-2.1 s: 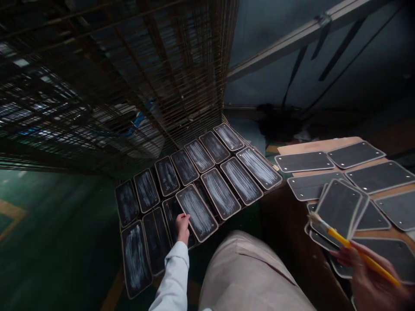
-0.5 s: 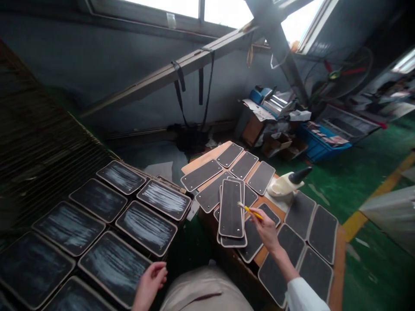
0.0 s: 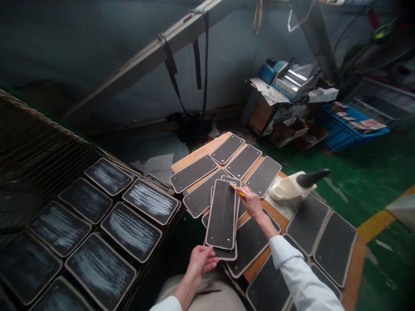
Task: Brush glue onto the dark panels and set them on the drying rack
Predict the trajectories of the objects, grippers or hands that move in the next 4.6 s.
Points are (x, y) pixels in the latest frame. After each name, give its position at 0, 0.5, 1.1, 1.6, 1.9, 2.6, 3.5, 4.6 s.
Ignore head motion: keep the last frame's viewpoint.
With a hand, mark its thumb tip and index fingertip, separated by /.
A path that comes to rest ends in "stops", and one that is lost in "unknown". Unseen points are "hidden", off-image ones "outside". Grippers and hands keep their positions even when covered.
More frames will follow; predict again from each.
yellow-handled glue brush: (239, 190) (234, 207) (232, 217) (235, 203) (230, 232) (232, 185) (221, 221) (217, 233)
left hand: (213, 243)/(210, 249) (213, 239)/(210, 243) (211, 234)/(206, 242) (211, 233)/(207, 242) (211, 234)/(208, 242) (212, 232)/(207, 240) (211, 234)/(207, 241) (211, 236)/(207, 242)
right hand: (239, 193)/(235, 189) (236, 209)/(233, 206) (234, 223)/(230, 219) (237, 209)/(234, 206) (235, 235)/(229, 234) (232, 187)/(230, 186) (224, 219)/(222, 220) (219, 233)/(217, 234)

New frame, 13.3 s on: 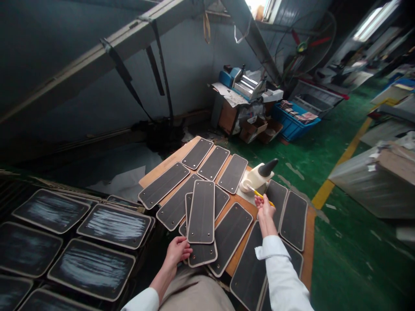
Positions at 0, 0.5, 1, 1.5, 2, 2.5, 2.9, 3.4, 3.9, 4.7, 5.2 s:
yellow-handled glue brush: (261, 197) (258, 194) (257, 195) (229, 204) (212, 190) (206, 192) (205, 190) (207, 231) (205, 202) (202, 248) (195, 195)
right hand: (264, 193)/(262, 198) (262, 193)/(264, 197) (262, 194)/(264, 197) (232, 207)/(232, 202) (212, 193)/(210, 190) (208, 195)/(205, 192) (206, 192)/(204, 190) (211, 237)/(206, 235) (206, 206)/(203, 204) (204, 247)/(199, 247) (196, 197)/(193, 196)

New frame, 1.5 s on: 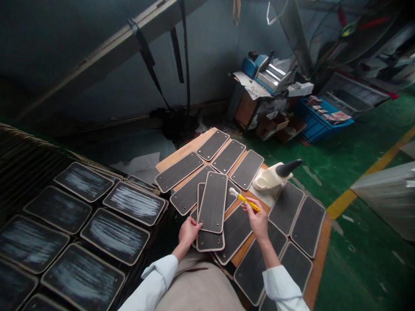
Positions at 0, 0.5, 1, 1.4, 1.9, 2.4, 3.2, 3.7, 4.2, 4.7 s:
yellow-handled glue brush: (244, 200) (228, 183) (222, 185) (221, 183) (220, 222) (220, 194) (214, 237) (210, 185) (205, 224) (209, 221)
right hand: (248, 203)/(248, 199) (228, 186)/(225, 183) (223, 187)/(220, 185) (221, 185)/(219, 183) (223, 228)/(218, 225) (222, 198)/(218, 196) (216, 236)/(211, 235) (211, 188)/(208, 187) (209, 226)/(204, 226) (211, 221)/(207, 221)

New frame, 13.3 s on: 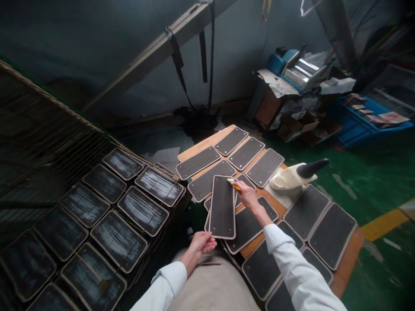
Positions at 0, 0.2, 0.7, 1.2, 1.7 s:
yellow-handled glue brush: (235, 185) (234, 202) (234, 209) (224, 208) (224, 187)
right hand: (236, 187)/(232, 184) (236, 206)/(232, 203) (236, 214)/(232, 212) (230, 213)/(223, 211) (225, 190)/(222, 188)

